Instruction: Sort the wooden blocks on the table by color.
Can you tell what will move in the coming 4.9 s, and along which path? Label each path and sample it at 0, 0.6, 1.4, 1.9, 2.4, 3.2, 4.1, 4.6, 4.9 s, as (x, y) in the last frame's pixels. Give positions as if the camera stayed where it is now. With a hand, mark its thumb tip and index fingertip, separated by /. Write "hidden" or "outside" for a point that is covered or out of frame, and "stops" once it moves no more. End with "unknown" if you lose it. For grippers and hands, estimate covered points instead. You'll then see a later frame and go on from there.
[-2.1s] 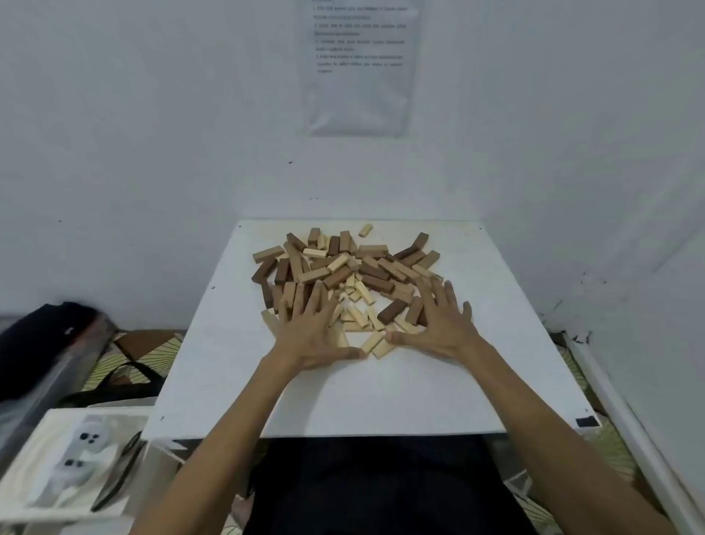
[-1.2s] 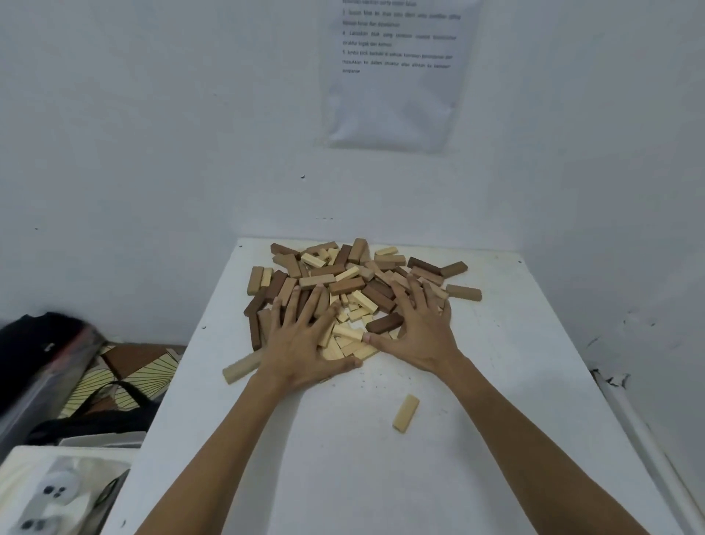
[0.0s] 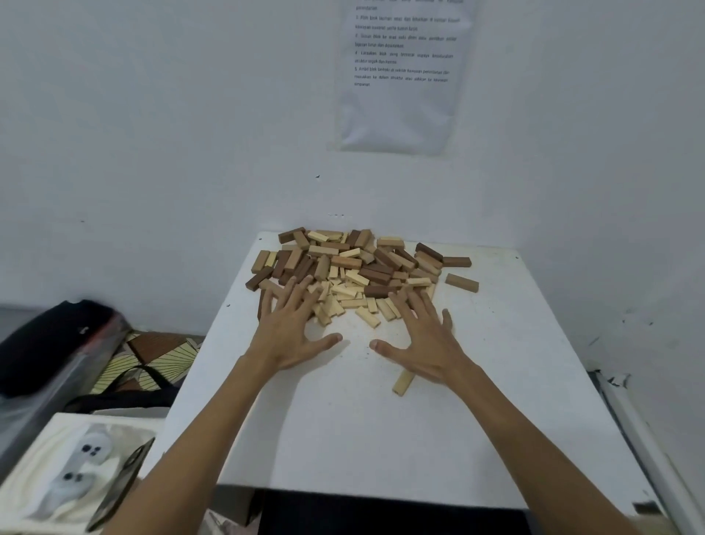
pile of wooden blocks: (346, 271) (344, 272) (344, 271) (341, 269) (328, 273) (321, 273) stops
dark brown wooden block: hidden hidden (412, 291) (412, 291) (412, 291) (413, 313) (428, 332) stops
medium brown wooden block: hidden hidden hidden hidden hidden (414, 283) (426, 294) (443, 317) (440, 319)
small pale wooden block: (403, 382) (403, 382) (403, 382) (403, 382) (403, 382) (396, 333) hidden hidden hidden
left hand: (339, 333)/(320, 286) (319, 321)/(276, 279) (354, 316)/(330, 275) (370, 324)/(358, 285) (349, 316)/(331, 280) (389, 327)/(391, 313) (402, 339)/(400, 339) (403, 336)/(401, 332) (406, 328)/(402, 320)
right hand: (373, 340)/(392, 291) (361, 338)/(383, 281) (425, 275)/(453, 252) (420, 249)/(444, 236) (378, 255)/(397, 242) (406, 328)/(410, 310) (453, 299)/(426, 286) (434, 325)/(444, 316) (432, 337)/(443, 325)

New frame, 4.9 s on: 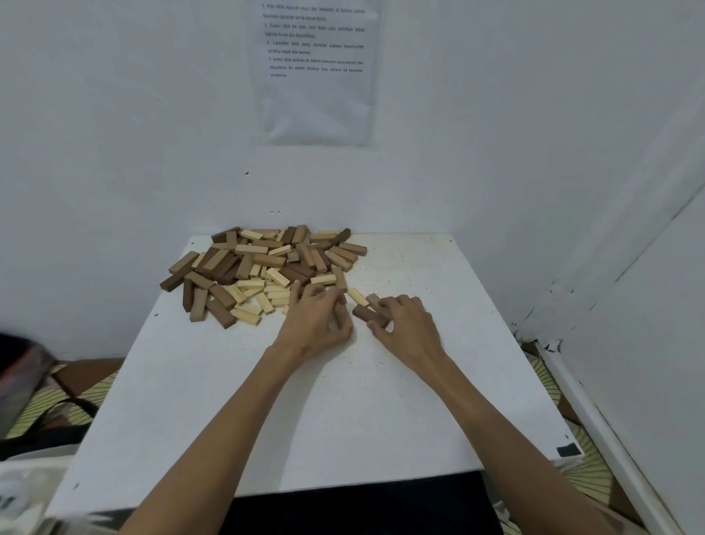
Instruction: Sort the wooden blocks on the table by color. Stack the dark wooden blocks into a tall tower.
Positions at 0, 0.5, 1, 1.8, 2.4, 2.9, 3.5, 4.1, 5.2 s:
dark brown wooden block: (370, 317) (405, 344) (383, 330) (388, 354) (390, 385) (382, 375) (382, 374) (382, 373) (425, 347)
medium brown wooden block: (378, 303) (410, 328) (389, 316) (389, 338) (382, 370) (377, 364) (380, 361) (380, 361) (426, 336)
medium brown wooden block: hidden hidden hidden (343, 339) (347, 355) (373, 352) (379, 350) (379, 349) (427, 327)
small pale wooden block: (358, 297) (381, 322) (367, 311) stops
left hand: (345, 316)/(341, 309) (361, 349)/(354, 332) (356, 335)/(360, 317) (352, 362)/(353, 327) (345, 369)/(342, 340) (376, 385)/(362, 333) (376, 388)/(362, 361) (374, 386)/(363, 350) (415, 358)/(411, 326)
right hand: (371, 322)/(383, 309) (406, 355)/(409, 327) (391, 340)/(387, 318) (391, 363)/(396, 324) (395, 389)/(380, 357) (387, 382)/(390, 335) (389, 385)/(386, 344) (388, 384)/(393, 352) (429, 360)/(435, 330)

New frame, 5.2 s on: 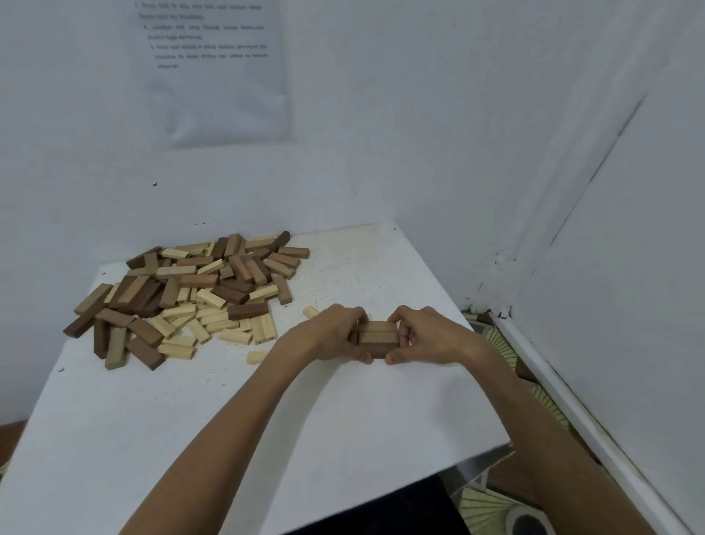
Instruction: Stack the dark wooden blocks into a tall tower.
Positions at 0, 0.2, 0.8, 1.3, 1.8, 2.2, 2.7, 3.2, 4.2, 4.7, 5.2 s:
dark brown wooden block: (379, 349) (394, 328) stops
medium brown wooden block: (379, 336) (395, 318) stops
medium brown wooden block: (379, 327) (395, 309) stops
medium brown wooden block: (282, 289) (282, 289) (282, 289) (282, 289) (282, 289) (282, 289) (282, 289) (282, 289) (283, 284) (302, 285) (301, 296)
left hand: (371, 360)/(364, 326) (387, 338)/(384, 308) (388, 334)/(386, 304) (387, 334)/(387, 305) (388, 334)/(387, 305) (387, 336)/(385, 299) (343, 312)/(337, 297) (240, 315)/(244, 300) (258, 314)/(262, 299) (263, 311)/(263, 287) (267, 314)/(276, 303)
right hand: (386, 361)/(389, 327) (400, 340)/(405, 311) (401, 335)/(406, 305) (400, 335)/(406, 305) (401, 336)/(407, 305) (401, 339)/(409, 298) (359, 307)/(364, 286) (283, 309)/(280, 298) (298, 292)/(300, 293) (313, 288)/(312, 271) (309, 301)/(310, 281)

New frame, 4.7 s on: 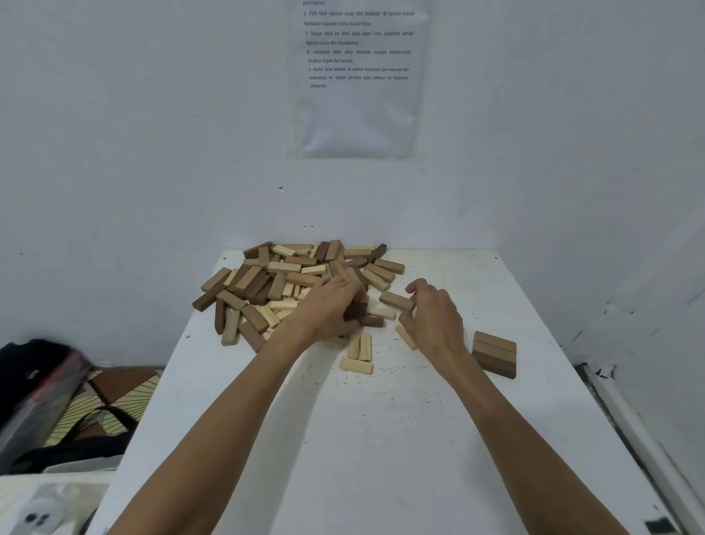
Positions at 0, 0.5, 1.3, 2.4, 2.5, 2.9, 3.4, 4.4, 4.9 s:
medium brown wooden block: (397, 301) (394, 313) (413, 314) (408, 358) (404, 377) (406, 409) (384, 425) (394, 420) (400, 420)
dark brown wooden block: hidden hidden hidden (366, 366) (364, 382) (358, 409) (355, 410) (377, 421) (383, 421)
dark brown wooden block: hidden hidden hidden (333, 381) (330, 400) (322, 421) (340, 398) (363, 417) (368, 416)
left hand: (359, 321)/(361, 297) (362, 324)/(370, 315) (384, 330)/(374, 296) (361, 372)/(353, 343) (360, 391)/(351, 360) (350, 420)/(343, 386) (361, 401)/(354, 366) (374, 455)/(371, 388) (382, 450)/(379, 391)
right hand: (410, 307)/(411, 290) (405, 320)/(408, 299) (425, 322)/(428, 300) (427, 368)/(427, 337) (423, 386)/(420, 355) (425, 421)/(415, 397) (397, 428)/(390, 397) (396, 461)/(389, 388) (389, 454)/(387, 390)

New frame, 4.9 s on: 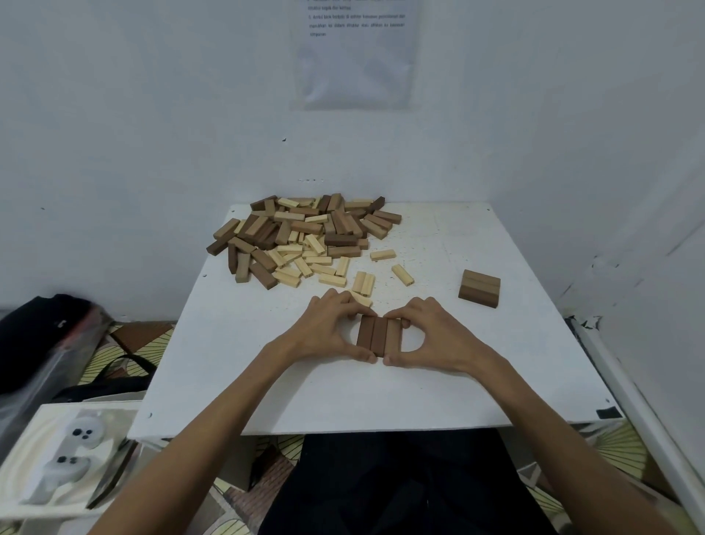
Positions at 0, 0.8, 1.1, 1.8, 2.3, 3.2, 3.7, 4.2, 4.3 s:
medium brown wooden block: (393, 338) (427, 303) (471, 283) (500, 279) stops
dark brown wooden block: (379, 336) (413, 301) (459, 280) (488, 275) stops
dark brown wooden block: (366, 333) (399, 299) (444, 278) (473, 273) stops
left hand: (377, 358)/(376, 316) (410, 321)/(408, 286) (453, 300)/(454, 269) (484, 293)/(483, 267) (480, 298)/(480, 264) (477, 300)/(476, 269) (478, 299)/(476, 269) (475, 301)/(476, 263) (473, 300)/(474, 259)
right hand: (383, 359)/(383, 313) (419, 324)/(416, 285) (464, 302)/(460, 270) (486, 298)/(489, 267) (485, 302)/(489, 266) (486, 299)/(491, 274) (486, 299)/(490, 274) (485, 301)/(496, 262) (485, 295)/(495, 259)

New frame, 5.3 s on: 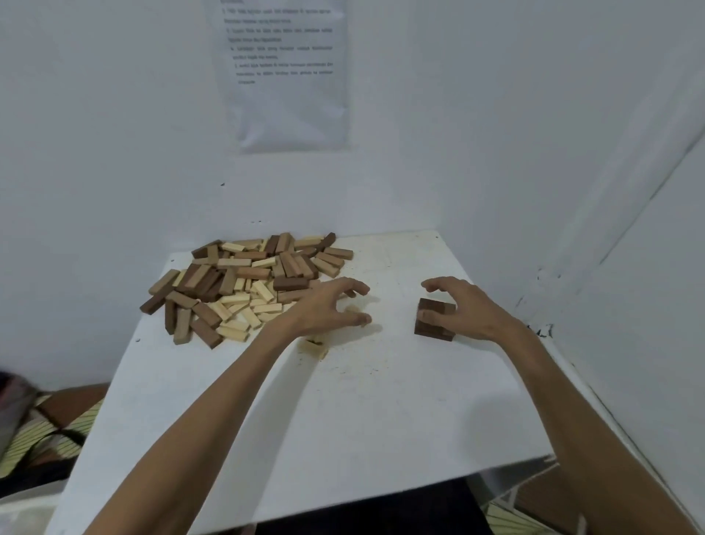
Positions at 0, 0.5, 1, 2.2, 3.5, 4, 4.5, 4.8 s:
dark brown wooden block: (291, 283) (291, 283) (291, 283) (291, 283) (268, 282) (278, 296) (307, 364) (317, 368)
pair of brown wooden blocks: hidden hidden hidden hidden (303, 267) (323, 282) (339, 398) (338, 395)
left hand: (371, 319)/(367, 294) (426, 339)/(424, 287) (435, 335)/(435, 291) (311, 288)/(308, 277) (264, 288)/(259, 280) (273, 302)/(267, 297) (300, 372)/(294, 363) (312, 374)/(307, 363)
right hand: (422, 313)/(423, 287) (443, 342)/(447, 288) (443, 340)/(449, 290) (346, 287)/(343, 273) (305, 282)/(312, 272) (322, 294)/(328, 268) (350, 405)/(341, 392) (343, 404)/(336, 384)

